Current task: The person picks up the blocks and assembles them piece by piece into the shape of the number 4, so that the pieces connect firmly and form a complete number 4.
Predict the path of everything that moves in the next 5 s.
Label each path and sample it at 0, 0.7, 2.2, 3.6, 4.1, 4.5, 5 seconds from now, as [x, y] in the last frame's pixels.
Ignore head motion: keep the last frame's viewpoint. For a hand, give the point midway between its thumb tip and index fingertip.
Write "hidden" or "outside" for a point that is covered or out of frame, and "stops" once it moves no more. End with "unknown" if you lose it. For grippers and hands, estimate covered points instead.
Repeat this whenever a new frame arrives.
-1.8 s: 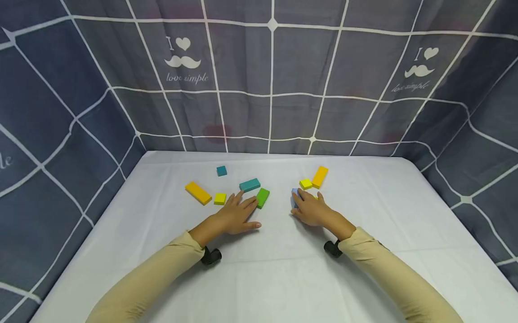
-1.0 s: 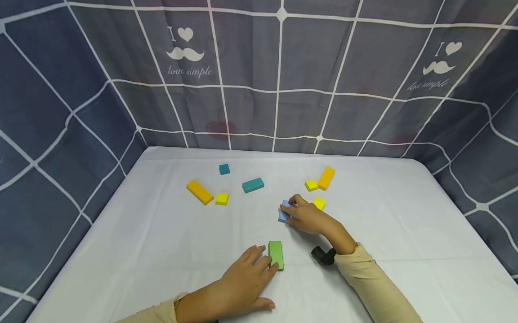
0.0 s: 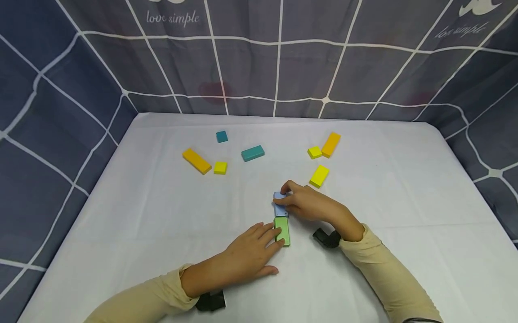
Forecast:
right hand: [279, 207] [278, 210] [278, 204] [280, 196] [300, 156] [310, 145] [310, 151]

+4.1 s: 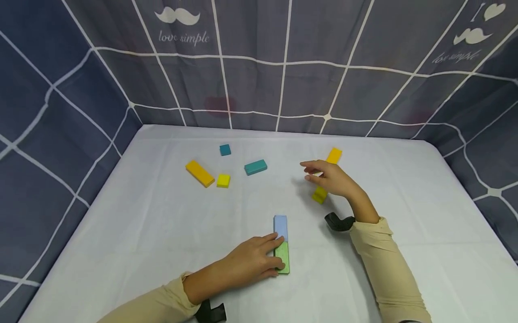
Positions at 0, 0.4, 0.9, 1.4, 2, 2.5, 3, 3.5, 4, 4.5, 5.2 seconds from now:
small yellow square block: [317, 167] [317, 167] [317, 167] [315, 168] [307, 174] [302, 179] [294, 186] [284, 198] [280, 205] [280, 209] [280, 210]
right hand: [303, 172] [312, 160] [312, 166] [310, 172] [304, 179] [299, 183] [293, 188] [283, 200] [278, 209] stops

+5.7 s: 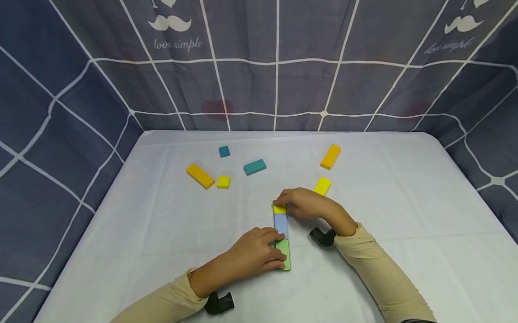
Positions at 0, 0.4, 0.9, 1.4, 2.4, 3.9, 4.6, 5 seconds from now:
yellow rectangular block: [321, 187] [321, 187] [321, 187] [321, 187] [321, 187] [315, 194] [298, 205] [296, 205]
left hand: [284, 267] [285, 261] [283, 244] [283, 245] unknown
right hand: [279, 208] [279, 208] [279, 203] [279, 203] [293, 196] [315, 197] [297, 209] [293, 210]

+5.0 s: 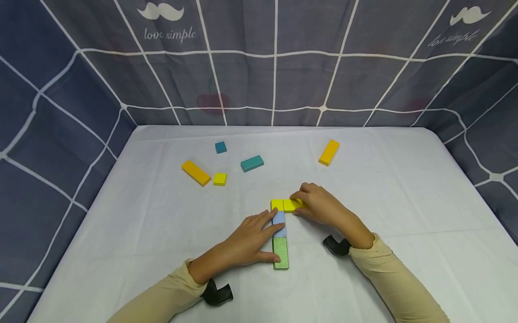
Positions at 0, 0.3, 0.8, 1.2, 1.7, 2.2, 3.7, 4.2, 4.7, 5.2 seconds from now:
right hand: [292, 208] [291, 209] [291, 208] [291, 208] [291, 208] [287, 211] [282, 228] stops

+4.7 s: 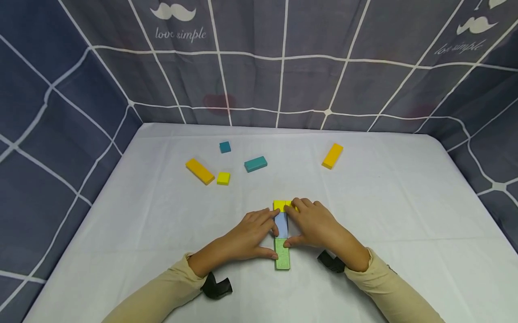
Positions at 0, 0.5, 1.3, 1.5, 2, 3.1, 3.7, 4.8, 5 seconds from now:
long orange block: [333, 156] [333, 156] [333, 156] [333, 156] [333, 156] [333, 156] [326, 156] [282, 178] [281, 181]
left hand: [275, 250] [270, 240] [232, 193] [232, 191] [246, 180] [325, 162] [314, 169] [272, 193] [273, 197]

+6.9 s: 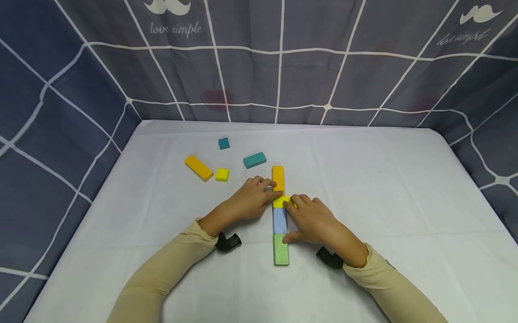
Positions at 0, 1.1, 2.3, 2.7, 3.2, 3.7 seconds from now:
teal rectangular block: [254, 160] [254, 160] [255, 160] [254, 167] [254, 176] [254, 190]
left hand: [275, 198] [273, 202] [256, 170] [255, 177] [253, 189] [252, 205]

